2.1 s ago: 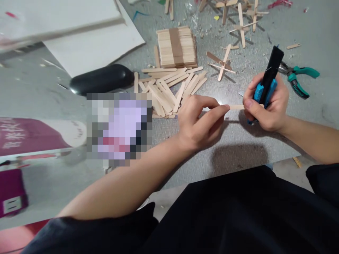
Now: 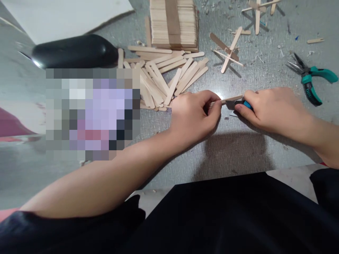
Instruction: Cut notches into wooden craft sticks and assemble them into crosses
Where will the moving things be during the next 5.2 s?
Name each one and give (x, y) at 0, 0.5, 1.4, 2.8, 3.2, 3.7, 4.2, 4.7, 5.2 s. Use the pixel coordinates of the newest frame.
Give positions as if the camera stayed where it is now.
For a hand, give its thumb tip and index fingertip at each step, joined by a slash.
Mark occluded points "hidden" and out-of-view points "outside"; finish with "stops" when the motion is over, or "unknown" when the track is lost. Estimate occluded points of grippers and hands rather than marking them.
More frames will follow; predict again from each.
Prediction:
wooden craft stick: (229, 100) (230, 103) (228, 100) (238, 95) (230, 91) (226, 98) (220, 96) (219, 94) (218, 93)
blue and black utility knife: (249, 106) (248, 107) (245, 107) (257, 98) (252, 95) (245, 99) (239, 99) (238, 99) (236, 98)
left hand: (219, 103)/(220, 108) (222, 106)/(219, 111) (220, 108)/(217, 107) (224, 105)/(225, 109) (224, 103)/(220, 107) (221, 107)/(209, 118) (218, 107)/(206, 116) (218, 106)/(207, 114) (217, 104)/(206, 113)
right hand: (233, 107)/(245, 107) (233, 110)/(245, 109) (231, 109)/(242, 106) (235, 111)/(250, 92) (235, 101)/(246, 92) (228, 106)/(240, 104) (221, 105)/(237, 103) (218, 102)/(237, 101) (218, 101)/(237, 101)

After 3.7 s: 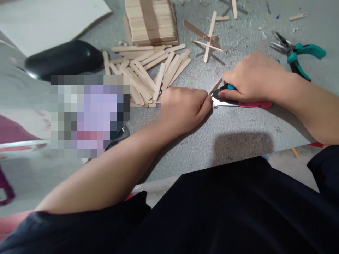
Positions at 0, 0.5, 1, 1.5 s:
wooden craft stick: (214, 89) (208, 88) (208, 86) (206, 85)
blue and black utility knife: (233, 87) (227, 88) (226, 88) (224, 88)
right hand: (217, 96)/(230, 94) (209, 96)/(226, 93) (205, 93)/(227, 91) (206, 93)/(226, 91)

